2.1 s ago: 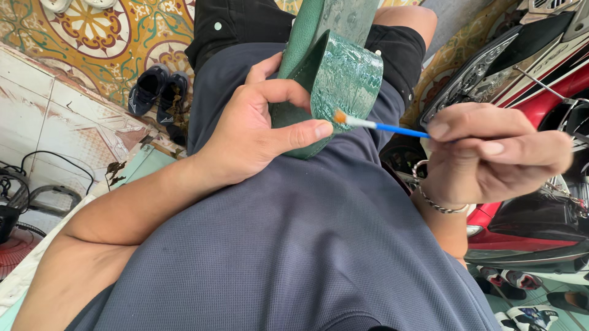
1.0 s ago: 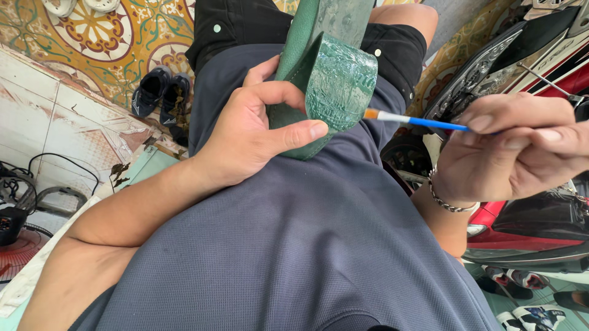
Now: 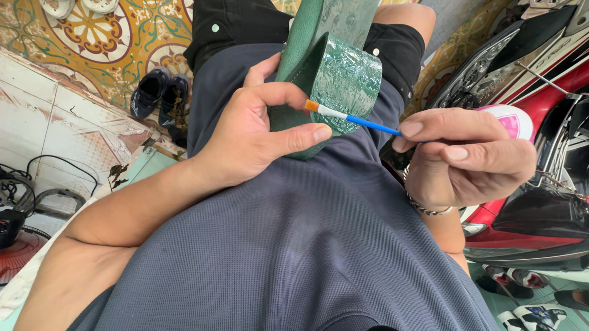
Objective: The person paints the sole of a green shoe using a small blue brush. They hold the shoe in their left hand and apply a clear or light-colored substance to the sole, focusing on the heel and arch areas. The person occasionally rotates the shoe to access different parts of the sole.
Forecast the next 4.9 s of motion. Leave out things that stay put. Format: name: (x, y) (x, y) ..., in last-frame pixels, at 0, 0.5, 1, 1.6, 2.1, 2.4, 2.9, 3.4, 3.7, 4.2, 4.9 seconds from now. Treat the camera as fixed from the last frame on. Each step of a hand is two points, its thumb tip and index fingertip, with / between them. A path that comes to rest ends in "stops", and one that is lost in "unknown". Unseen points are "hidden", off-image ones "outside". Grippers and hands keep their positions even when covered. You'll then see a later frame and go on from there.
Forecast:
green loafer with loose sole: (323, 70) (318, 70) (320, 70) (318, 70) (316, 67) (323, 67) (351, 60) (345, 54) (351, 48) (350, 151) (334, 198)
small blue brush: (373, 125) (394, 139) (385, 134) (388, 122) (383, 135) (520, 44) (465, 68) (409, 94) (374, 109) outside (518, 30)
left hand: (322, 139)/(309, 119) (319, 134)/(312, 119) (322, 138)/(312, 122) (319, 138)/(308, 123) (317, 132)/(311, 119) (314, 139)/(305, 124) (291, 184)/(292, 161) (300, 184)/(261, 41) (330, 170)/(298, 36) (269, 221)/(326, 107) (242, 229)/(304, 55)
right hand: (439, 147)/(457, 138) (464, 156)/(499, 145) (454, 149)/(485, 140) (463, 135)/(492, 130) (457, 155)/(479, 144) (547, 100)/(579, 67) (399, 53)/(365, 38) (375, 83)/(368, 42) (355, 110)/(364, 64) outside outside

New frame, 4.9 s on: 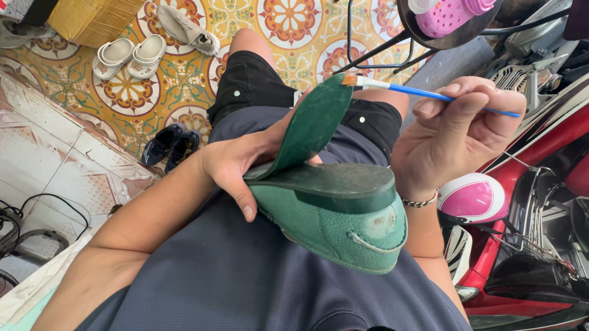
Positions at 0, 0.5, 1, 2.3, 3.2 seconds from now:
green loafer with loose sole: (324, 198) (319, 190) (319, 182) (319, 185) (324, 169)
small blue brush: (425, 94) (408, 83) (427, 74) (400, 108) (455, 72)
left hand: (250, 223)/(306, 101) (245, 216)/(307, 130) (246, 209)/(308, 123) (246, 211)/(304, 134) (262, 205)/(293, 92)
right hand: (480, 103)/(476, 102) (447, 85)/(459, 89) (469, 85)/(477, 88) (447, 115)/(465, 113) (473, 92)/(482, 76)

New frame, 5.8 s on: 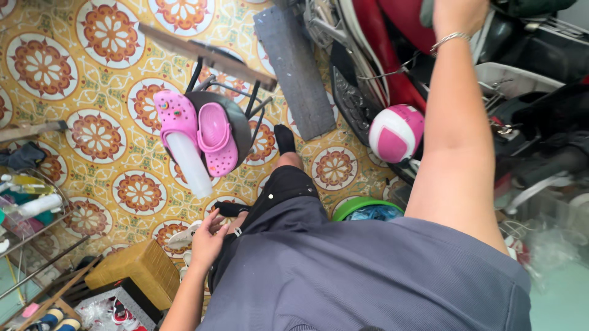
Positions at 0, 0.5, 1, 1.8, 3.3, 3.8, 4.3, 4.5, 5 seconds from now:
green loafer with loose sole: hidden outside outside (428, 40) hidden hidden hidden hidden hidden
green loafer with loose sole: hidden hidden hidden hidden hidden hidden (80, 173) (72, 223) (91, 278)
small blue brush: hidden hidden hidden hidden hidden hidden (107, 203) (91, 236) (126, 300)
left hand: (227, 227)/(218, 210) (229, 213)/(220, 197) (222, 242)/(208, 229) (193, 265)/(190, 242) (191, 290)/(188, 286) (197, 258)/(199, 251) (219, 269)/(220, 267) (223, 270)/(224, 269) (133, 303)/(81, 300)

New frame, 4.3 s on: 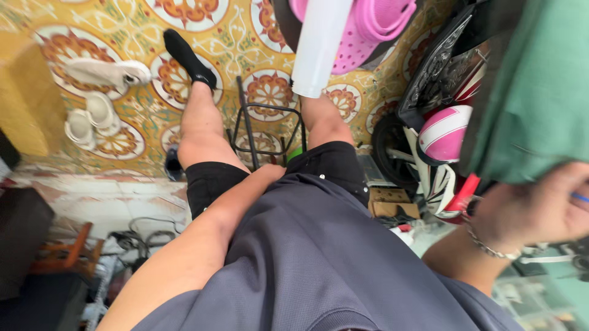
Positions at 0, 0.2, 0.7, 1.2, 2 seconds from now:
green loafer with loose sole: (534, 92) (453, 121) (416, 198) (395, 258) (316, 240)
small blue brush: (580, 197) (516, 196) (459, 273) (416, 247) (363, 216)
left hand: (284, 177)/(282, 175) (289, 184)/(287, 182) (381, 234)/(376, 200) (398, 291)/(399, 255) (301, 260)/(296, 250)
right hand: (537, 139)/(528, 138) (507, 166)/(496, 165) (451, 250)/(445, 239) (412, 279)/(426, 240) (337, 229)/(335, 205)

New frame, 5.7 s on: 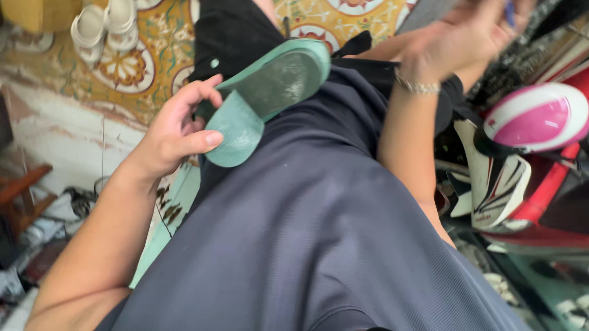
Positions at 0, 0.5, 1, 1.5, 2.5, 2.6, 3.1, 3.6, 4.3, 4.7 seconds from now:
green loafer with loose sole: (265, 90) (246, 94) (244, 89) (241, 88) (241, 88) (241, 87) (240, 86) (245, 82) (243, 84) (241, 85)
small blue brush: (510, 14) (330, 81) (266, 104) (255, 100) (254, 100) (249, 101) (254, 101) (256, 100) (255, 100) (262, 100)
left hand: (215, 139)/(218, 107) (211, 155)/(200, 116) (217, 153)/(206, 99) (214, 155)/(203, 118) (210, 155)/(203, 117) (210, 154)/(203, 116) (207, 152)/(203, 109) (201, 145)/(195, 110) stops
right hand: outside (375, 88)/(388, 81) (294, 110)/(293, 107) (278, 102)/(274, 102) (276, 106)/(270, 105) (278, 107)/(271, 107) (275, 105)/(278, 100) (282, 105)/(279, 101) (285, 114)/(272, 108) (285, 110)/(279, 109)

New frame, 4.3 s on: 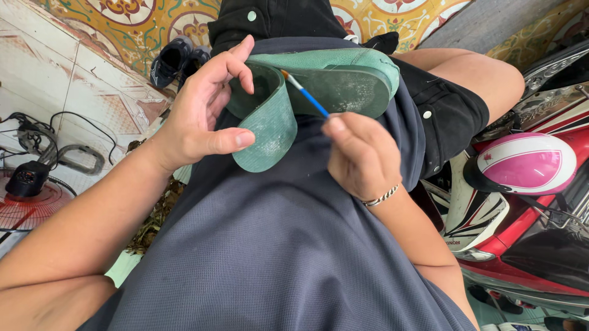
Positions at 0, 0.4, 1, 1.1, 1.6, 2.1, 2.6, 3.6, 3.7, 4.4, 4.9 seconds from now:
small blue brush: (317, 105) (326, 108) (319, 112) (340, 114) (316, 120) (335, 110) (334, 121) (329, 115) (353, 114) (336, 118) (345, 116)
left hand: (245, 138)/(242, 93) (245, 139)/(242, 94) (244, 137)/(241, 94) (246, 138)/(243, 94) (246, 137)/(243, 93) (247, 135)/(242, 93) (247, 134)/(243, 92) (248, 134)/(243, 92) (248, 133)/(242, 93) (245, 132)/(242, 91) (241, 122)/(239, 89)
right hand: (340, 127)/(341, 125) (345, 125)/(349, 128) (338, 140)/(343, 140) (357, 136)/(360, 139) (335, 145)/(335, 149) (351, 130)/(352, 138) (348, 145)/(351, 153) (345, 147)/(348, 153) (367, 140)/(370, 149) (346, 146)/(352, 155) (361, 125)/(364, 136)

